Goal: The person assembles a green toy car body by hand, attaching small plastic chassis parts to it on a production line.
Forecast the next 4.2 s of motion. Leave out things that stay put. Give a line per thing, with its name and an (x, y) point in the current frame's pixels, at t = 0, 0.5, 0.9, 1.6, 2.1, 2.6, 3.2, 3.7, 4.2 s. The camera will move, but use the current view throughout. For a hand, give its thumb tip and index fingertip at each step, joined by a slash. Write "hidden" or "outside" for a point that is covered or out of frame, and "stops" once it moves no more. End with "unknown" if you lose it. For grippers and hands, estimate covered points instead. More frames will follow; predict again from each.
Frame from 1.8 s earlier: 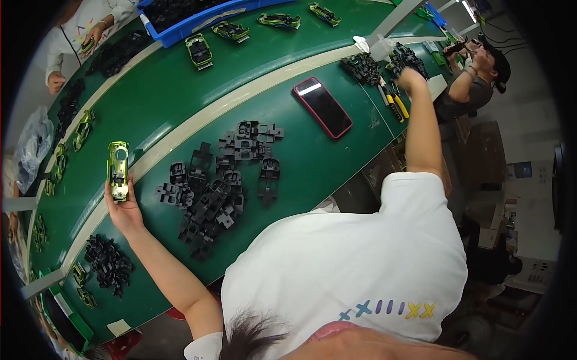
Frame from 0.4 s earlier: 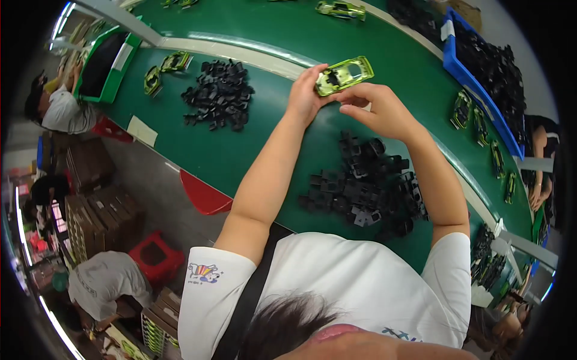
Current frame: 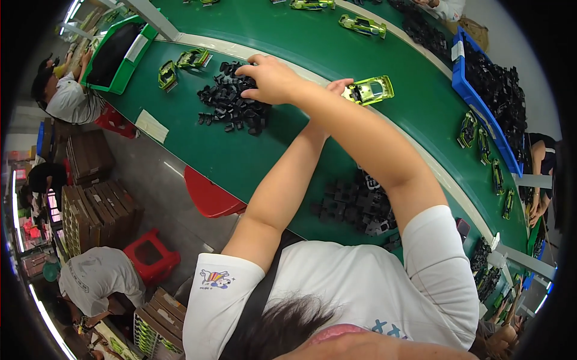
green toy car body: (368, 91) (369, 94) (365, 91) (360, 93) (357, 96) (369, 120) (379, 124) (381, 119) (392, 133)
black plastic chassis insert: hidden hidden (399, 179) (416, 174) (416, 164) (429, 145) (438, 107) (404, 101) (394, 112)
small black dashboard piece: (357, 93) (358, 95) (353, 92) (349, 95) (345, 97) (359, 120) (368, 123) (377, 128) hidden
heap of small black seat pieces: (234, 98) (242, 105) (259, 111) stops
left hand: (339, 81)/(348, 79) (342, 80)/(352, 81) (338, 80)/(349, 80) (332, 81)/(346, 82) (329, 84)/(341, 85) (342, 100)/(357, 105) (349, 103)/(365, 108) (372, 130)/(372, 102) (382, 132)/(381, 114)
right hand: (245, 93)/(238, 73) (272, 116)/(271, 105) (400, 121)/(398, 109) (422, 175)/(423, 168) (424, 174)/(428, 154) (431, 162)/(436, 142) (438, 127)/(441, 115) (409, 110)/(404, 110) (403, 118)/(399, 112)

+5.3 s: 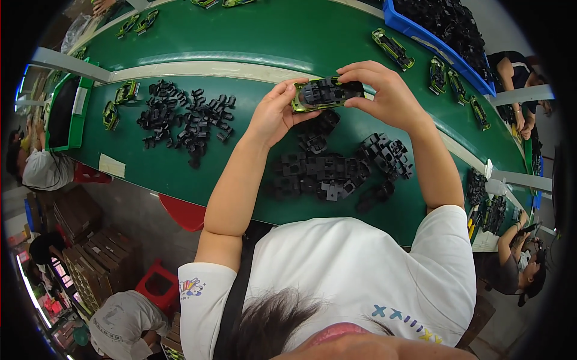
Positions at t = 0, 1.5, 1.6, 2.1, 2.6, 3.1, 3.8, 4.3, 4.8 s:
green toy car body: (325, 95) (323, 100) (324, 100) (322, 98) (324, 99) (323, 100) (227, 58) (200, 61) (205, 62)
black plastic chassis insert: (329, 92) (325, 100) (325, 100) (320, 98) (321, 99) (321, 101) (223, 63) (197, 65) (203, 66)
left hand: (289, 83)/(307, 80) (307, 98)/(308, 84) (308, 99)/(308, 85) (304, 97)/(302, 84) (306, 99)/(304, 85) (308, 102)/(306, 88) (194, 75)/(202, 62) (173, 82)/(179, 68) (178, 81)/(184, 68)
right hand: (352, 105)/(343, 80) (340, 112)/(333, 90) (340, 113)/(334, 91) (351, 82)/(349, 74) (339, 90)/(336, 88) (329, 93)/(338, 93) (307, 92)/(305, 84) (251, 96)/(233, 97) (227, 106)/(232, 101)

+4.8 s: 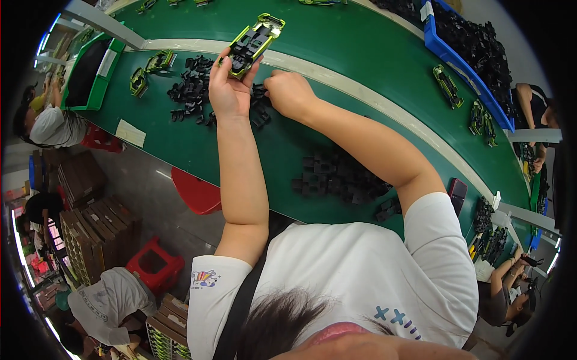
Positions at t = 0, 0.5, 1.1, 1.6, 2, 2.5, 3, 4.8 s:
green toy car body: (252, 46) (317, 71) (324, 77) (328, 78) (327, 77) (325, 74) (327, 71) (372, 44)
black plastic chassis insert: (250, 49) (320, 71) (326, 76) (331, 77) (329, 76) (332, 74) (336, 73) (352, 31)
small black plastic seat piece: (264, 91) (332, 63) (334, 72) (337, 75) (334, 73) (339, 73) (343, 70) hidden
left hand: (222, 59)/(229, 48) (297, 65)/(306, 57) (307, 71)/(316, 63) (307, 72)/(317, 65) (304, 70)/(313, 63) (302, 68)/(314, 62) (310, 71)/(317, 65) (304, 69)/(306, 71)
right hand: (265, 94)/(270, 91) (333, 56)/(336, 57) (341, 70)/(353, 61) (340, 69)/(346, 63) (338, 72)/(344, 61) (359, 60)/(374, 50) (365, 75)/(379, 68) (309, 1)/outside

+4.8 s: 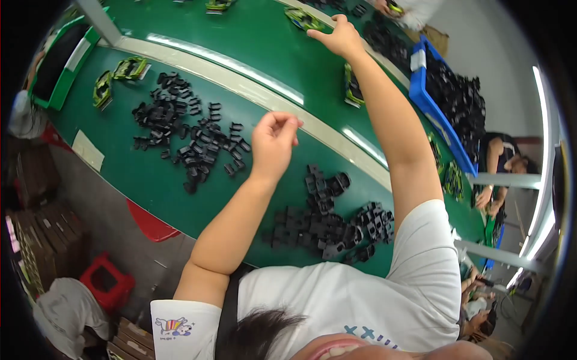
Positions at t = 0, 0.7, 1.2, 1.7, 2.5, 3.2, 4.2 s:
green toy car body: (304, 19) (307, 90) (314, 133) (275, 110) (288, 107) hidden (280, 92)
black plastic chassis insert: (336, 184) (336, 184) (336, 184) (336, 184) (382, 182) hidden hidden
black plastic chassis insert: (317, 190) (317, 190) (317, 190) (317, 190) (317, 190) (317, 190) (314, 170)
left hand: (294, 118)/(295, 120) (251, 96)/(283, 95) (292, 118)/(310, 115) (257, 93)/(279, 93) (260, 89)/(280, 89) (228, 82)/(256, 80) (249, 84)/(265, 82)
right hand: (312, 33)/(340, 20) (315, 108)/(331, 67) (302, 172)/(325, 129) (360, 180)/(355, 163) (383, 192)/(388, 176) (306, 180)/(309, 144) (301, 183)/(317, 150)

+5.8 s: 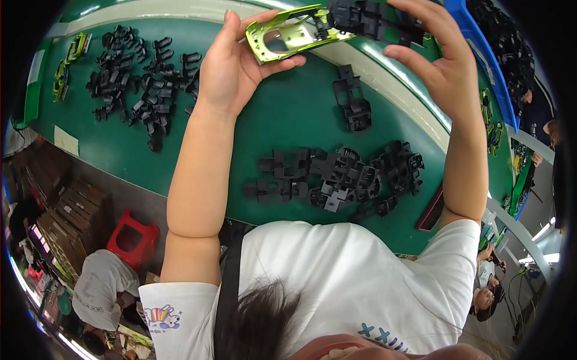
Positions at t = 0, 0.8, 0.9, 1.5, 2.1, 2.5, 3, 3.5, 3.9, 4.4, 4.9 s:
green toy car body: (298, 32) (312, 55) (311, 56) (322, 59) (323, 60) (325, 60) (324, 57) (329, 45) (327, 42) (324, 36) (325, 35)
black plastic chassis insert: (370, 20) (319, 52) (318, 52) (331, 57) (333, 57) (334, 57) (332, 55) (330, 44) (327, 41) (323, 36) (326, 35)
left hand: (237, 12)/(279, 12) (267, 29)/(305, 27) (273, 35)/(305, 26) (305, 52)/(312, 31) (307, 54)/(312, 32) (300, 52)/(311, 29) (301, 54)/(310, 28) (302, 50)/(307, 20) (296, 52)/(300, 22) (292, 47)/(294, 18) (295, 45)/(298, 17)
right hand: (382, 57)/(396, 5) (325, 85)/(322, 28) (323, 85)/(321, 28) (338, 84)/(334, 29) (342, 85)/(341, 30) (352, 84)/(343, 28) (352, 80)/(345, 28) (404, 46)/(408, 40) (368, 35)/(375, 35) (370, 24)/(373, 21) (380, 22)/(377, 21)

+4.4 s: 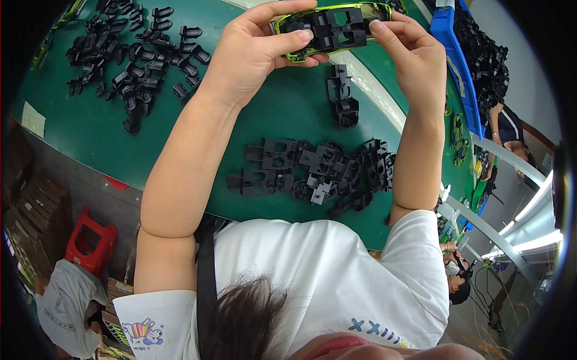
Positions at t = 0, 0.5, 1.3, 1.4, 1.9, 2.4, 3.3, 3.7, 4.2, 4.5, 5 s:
green toy car body: (333, 31) (335, 30) (321, 20) (324, 22) (328, 35) (345, 32) (367, 49) (363, 30) (333, 14) (326, 3) (325, 2)
black plastic chassis insert: (329, 31) (332, 30) (319, 20) (323, 22) (323, 35) (335, 32) (365, 49) (363, 30) (333, 14) (326, 3) (325, 2)
left hand: (308, 33)/(311, 8) (312, 32)/(315, 9) (297, 20)/outside (304, 21)/outside (303, 37)/(306, 12) (306, 40)/(320, 10) (341, 46)/(355, 26) (332, 37)/(344, 13) (307, 21)/(315, 0) (302, 11)/outside (302, 11)/outside
right hand: (374, 28)/(374, 26) (384, 28)/(379, 27) (363, 16)/(366, 18) (363, 18)/(375, 14) (343, 19)/(355, 13) (352, 30)/outside (363, 45)/(372, 32) (359, 33)/(366, 18) (333, 22)/(339, 2) (329, 8)/outside (330, 8)/outside

